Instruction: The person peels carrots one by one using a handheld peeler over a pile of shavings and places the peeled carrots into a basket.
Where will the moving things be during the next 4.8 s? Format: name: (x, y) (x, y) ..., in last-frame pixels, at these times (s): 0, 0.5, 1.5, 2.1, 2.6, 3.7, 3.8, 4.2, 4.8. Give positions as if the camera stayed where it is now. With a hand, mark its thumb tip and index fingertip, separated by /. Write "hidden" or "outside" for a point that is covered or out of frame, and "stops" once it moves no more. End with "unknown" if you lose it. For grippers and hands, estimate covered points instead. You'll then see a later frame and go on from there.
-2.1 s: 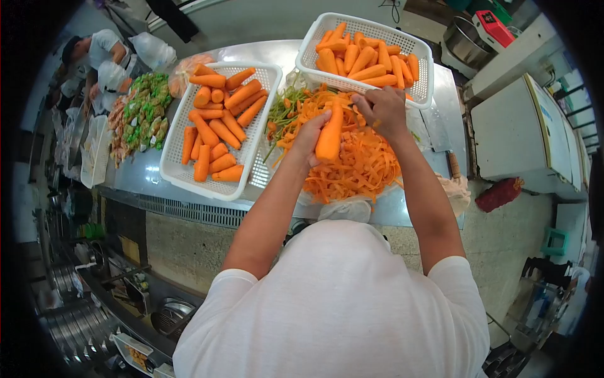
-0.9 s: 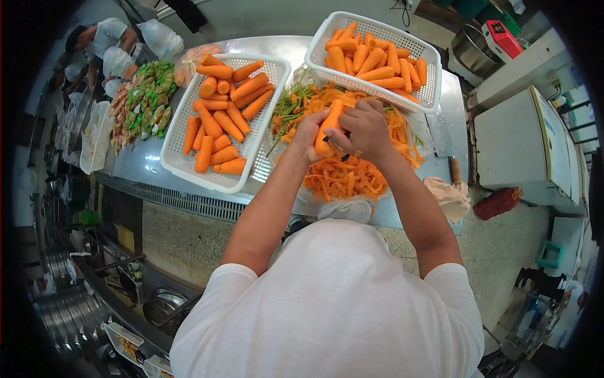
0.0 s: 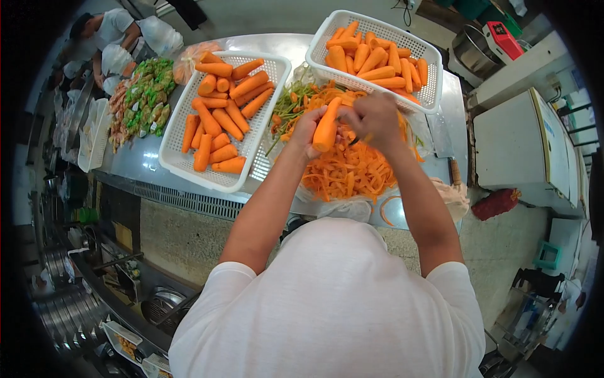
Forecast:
black handheld peeler: (354, 138) (342, 141) (365, 116) (341, 145) (379, 115) (428, 171) (437, 188) (432, 174) (410, 145)
tapered orange carrot: (327, 126) (326, 128) (327, 130) (325, 132) (321, 135) (345, 45) (349, 59) stops
left hand: (325, 104)/(339, 111) (326, 106)/(341, 109) (325, 109)/(339, 111) (327, 109)/(339, 116) (322, 114)/(337, 115) (375, 47)/(369, 43) (415, 127)/(416, 115) (386, 213)/(389, 209) (339, 136)/(342, 125)
right hand: (341, 107)/(358, 116) (331, 112)/(350, 116) (352, 96)/(365, 79) (331, 114)/(339, 90) (371, 97)/(381, 90) (428, 171)/(427, 166) (429, 189)/(432, 184) (423, 179)/(431, 172) (410, 153)/(414, 149)

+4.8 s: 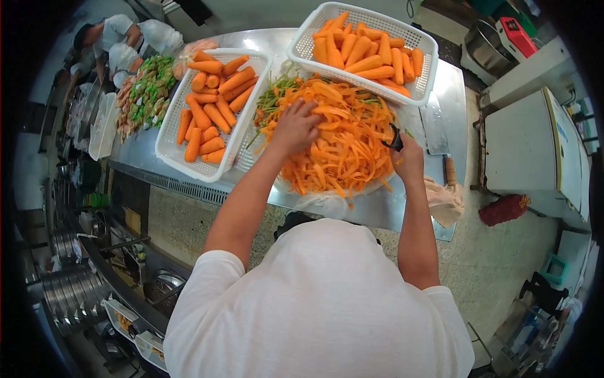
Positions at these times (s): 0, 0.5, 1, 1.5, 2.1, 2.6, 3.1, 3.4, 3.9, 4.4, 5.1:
black handheld peeler: (394, 139) (350, 107) (342, 141) (335, 124) (350, 112) (337, 107) (334, 109) (331, 113) (323, 115) (314, 114) (353, 118)
thick blunt orange carrot: (193, 145) (193, 145) (180, 132) (253, 118) (309, 141) (303, 135) (298, 134) (297, 133) (296, 131) (295, 130) (293, 92)
left hand: (317, 129)/(321, 118) (275, 118)/(278, 109) (194, 119)/(188, 113) (241, 102)/(260, 99) (307, 119)/(318, 121) (303, 112)/(313, 118) (302, 112)/(310, 115) (303, 114)/(306, 116) (297, 110)/(303, 116) (295, 106)/(304, 114) (296, 76)/(286, 63)
right hand: (394, 147)/(399, 144) (342, 114)/(349, 104) (333, 149)/(340, 152) (337, 121)/(343, 124) (345, 97)/(356, 112) (332, 92)/(348, 103) (325, 96)/(344, 106) (326, 95)/(344, 108) (319, 95)/(337, 109) (307, 98)/(327, 109) (349, 102)/(366, 122)

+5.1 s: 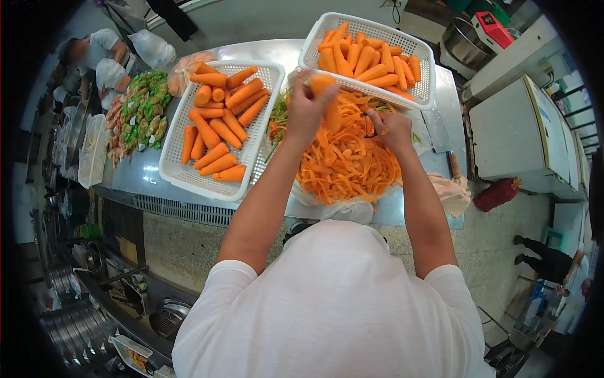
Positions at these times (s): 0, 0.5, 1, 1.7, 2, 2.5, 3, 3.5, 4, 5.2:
black handheld peeler: (371, 126) (362, 139) (350, 125) (353, 107) (348, 111) (354, 109) (337, 144) (348, 116) (357, 112) (397, 156)
thick blunt orange carrot: (327, 102) (324, 125) (325, 133) (325, 137) (322, 135) (320, 134) (322, 133) (321, 137) (325, 137) (356, 58)
left hand: (330, 87)/(314, 73) (315, 106)/(333, 111) (322, 113)/(335, 119) (321, 117)/(334, 120) (318, 114)/(330, 119) (318, 112)/(330, 115) (318, 109)/(331, 114) (319, 114)/(334, 118) (325, 114)/(337, 116) (338, 84)/(330, 68)
right hand: (368, 111)/(382, 128) (356, 119)/(369, 127) (336, 110)/(354, 112) (341, 95)/(357, 99) (333, 102)/(350, 105) (343, 92)/(362, 99) (326, 117)/(342, 116) (335, 103)/(353, 106) (347, 98)/(366, 105) (401, 140)/(402, 160)

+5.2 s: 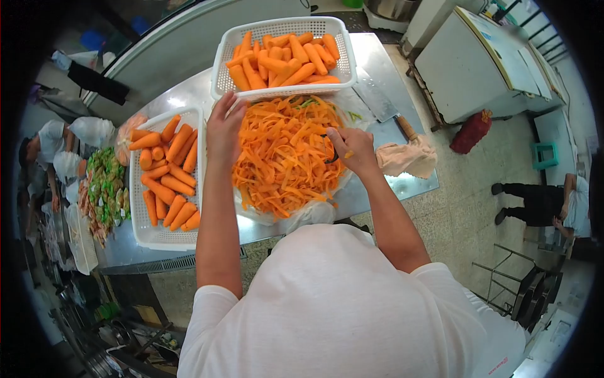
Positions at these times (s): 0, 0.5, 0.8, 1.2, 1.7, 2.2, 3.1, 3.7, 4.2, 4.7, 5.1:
black handheld peeler: (331, 147) (290, 164) (256, 191) (265, 207) (279, 208) (239, 223) (173, 225) (173, 225) (174, 227) (173, 230) (202, 220)
left hand: (240, 106)/(231, 92) (194, 208)/(190, 197) (213, 209)/(210, 195) (262, 247)/(265, 246) (232, 218)/(228, 213) (173, 215)/(168, 205) (161, 208)/(154, 195) (163, 210)/(158, 201) (160, 211)/(156, 203) (165, 222)/(162, 208) (153, 213)/(157, 191)
right hand: (328, 131)/(340, 148) (282, 162)/(300, 167) (249, 197)/(269, 194) (258, 219)/(275, 212) (272, 216)/(287, 217) (231, 225)/(244, 227) (173, 224)/(184, 228) (172, 225)/(184, 228) (172, 225)/(183, 228) (172, 226)/(182, 229) (201, 219)/(211, 225)

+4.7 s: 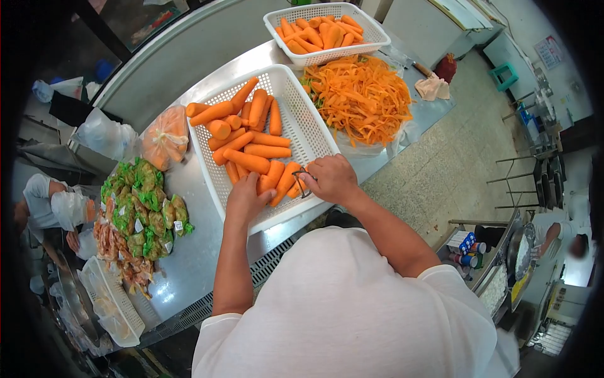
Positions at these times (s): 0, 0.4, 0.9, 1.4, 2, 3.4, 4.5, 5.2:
black handheld peeler: (301, 182) (350, 144) (397, 92) (387, 79) (376, 76) (379, 73) (388, 68) (374, 61)
long orange carrot: (236, 181) (261, 161) (374, 109) (380, 104) (368, 104) (367, 93) (365, 43) (367, 93)
left hand: (270, 192)/(257, 181) (275, 165)/(264, 146) (381, 94)/(368, 92) (383, 85)/(376, 88) (372, 83)/(364, 86) (368, 71)/(363, 75) (373, 39)/(349, 32) (361, 75)/(370, 79)
right hand: (303, 176)/(313, 176) (353, 140)/(359, 147) (395, 78)/(398, 88) (385, 69)/(388, 77) (372, 65)/(377, 75) (374, 58)/(378, 68) (385, 55)/(390, 68) (366, 54)/(373, 55)

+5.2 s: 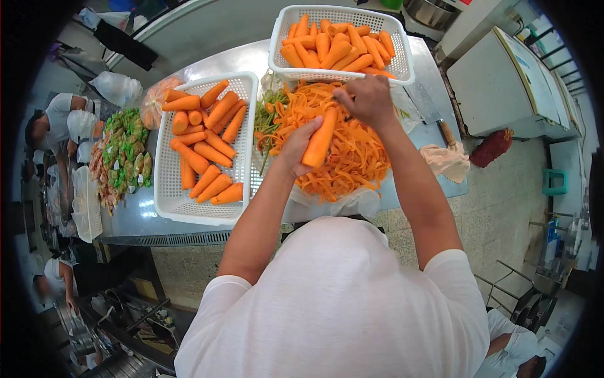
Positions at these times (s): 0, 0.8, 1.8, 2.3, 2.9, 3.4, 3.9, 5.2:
black handheld peeler: (343, 104) (321, 119) (394, 154) (376, 133) (318, 154) (344, 96) (349, 98) (333, 102)
long orange carrot: (320, 139) (323, 102) (352, 106) (310, 74) (307, 132) (311, 138) (310, 141) (308, 143)
left hand: (317, 116)/(331, 124) (308, 111)/(322, 110) (347, 113)/(363, 97) (317, 78)/(314, 62) (299, 112)/(318, 113) (305, 116)/(320, 113) (303, 119)/(320, 122) (306, 122)/(318, 122)
right hand: (334, 92)/(350, 95) (311, 108)/(331, 107) (401, 133)/(401, 150) (381, 113)/(386, 132) (308, 141)/(327, 136) (331, 83)/(349, 87) (334, 84)/(354, 88) (323, 87)/(340, 87)

